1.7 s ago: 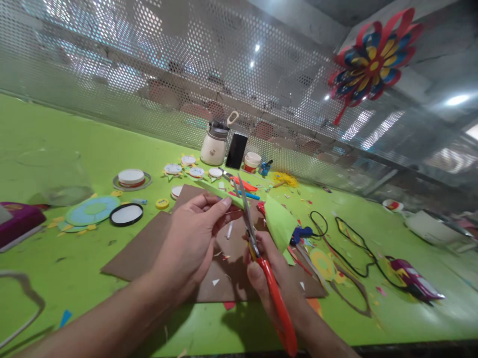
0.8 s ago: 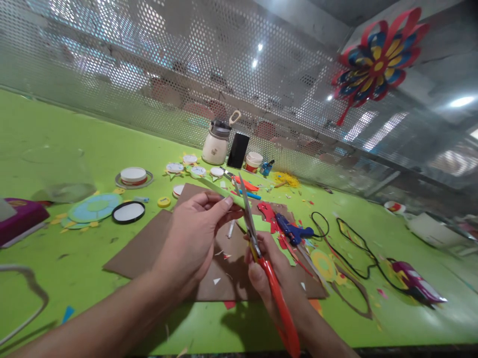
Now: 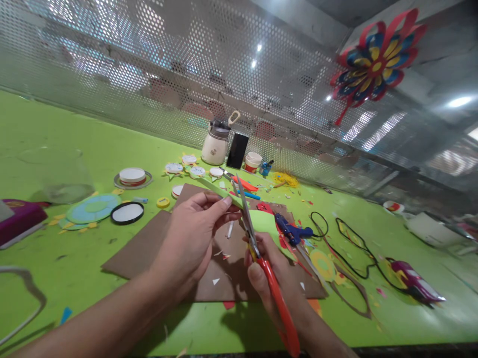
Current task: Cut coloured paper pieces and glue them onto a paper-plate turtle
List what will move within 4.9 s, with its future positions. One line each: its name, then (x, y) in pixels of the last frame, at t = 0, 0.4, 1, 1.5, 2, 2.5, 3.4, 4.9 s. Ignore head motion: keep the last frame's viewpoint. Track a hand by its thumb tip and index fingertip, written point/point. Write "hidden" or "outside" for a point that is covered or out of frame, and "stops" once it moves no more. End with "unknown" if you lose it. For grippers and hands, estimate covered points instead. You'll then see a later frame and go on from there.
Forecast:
left hand: (237, 199)/(228, 201) (236, 198)/(228, 202) (238, 198)/(230, 203) (238, 196)/(232, 201) (237, 197)/(229, 197) (236, 196)/(228, 197) (241, 200)/(231, 197) (240, 208)/(223, 193)

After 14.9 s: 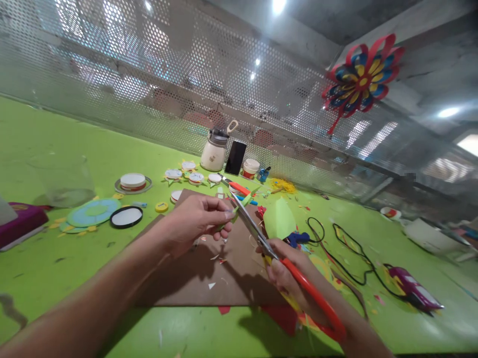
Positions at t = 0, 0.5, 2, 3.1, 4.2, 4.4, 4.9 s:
red and yellow scissors: (273, 254) (273, 251) (259, 252) stops
small green paper piece: (238, 207) (233, 211) (241, 233) (251, 228) (244, 216) (242, 216) (250, 228)
left hand: (237, 216)/(232, 220) (237, 215)/(231, 221) (246, 229)/(246, 237) (255, 230)/(248, 236) (252, 220)/(246, 227) (249, 219)/(243, 224) (258, 234)/(250, 237)
right hand: (268, 263)/(259, 259) (262, 259)/(261, 256) (250, 228)/(242, 223) (255, 229)/(256, 230) (247, 229)/(247, 235) (242, 235)/(243, 242) (258, 218)/(253, 224)

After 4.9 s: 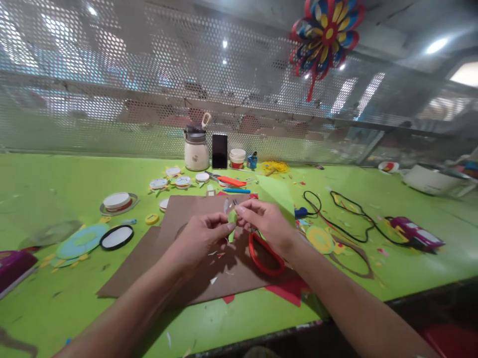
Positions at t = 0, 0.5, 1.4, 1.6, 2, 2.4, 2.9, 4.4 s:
small green paper piece: (232, 221) (236, 229) (235, 228) (232, 227) (230, 223) (231, 222) (214, 211) hidden
small green paper piece: hidden hidden hidden hidden hidden (234, 231) (232, 238) (219, 326)
left hand: (241, 225)/(236, 229) (243, 228)/(237, 234) (242, 227)/(235, 233) (240, 226)/(234, 232) (240, 226)/(233, 230) (239, 225)/(235, 227) (223, 214)/(218, 216) (211, 212)/(208, 215)
right hand: (236, 210)/(236, 215) (233, 216)/(237, 221) (232, 220)/(235, 225) (232, 219)/(233, 224) (232, 219)/(235, 224) (235, 216)/(236, 220) (232, 222)/(236, 228) (230, 336)/(221, 340)

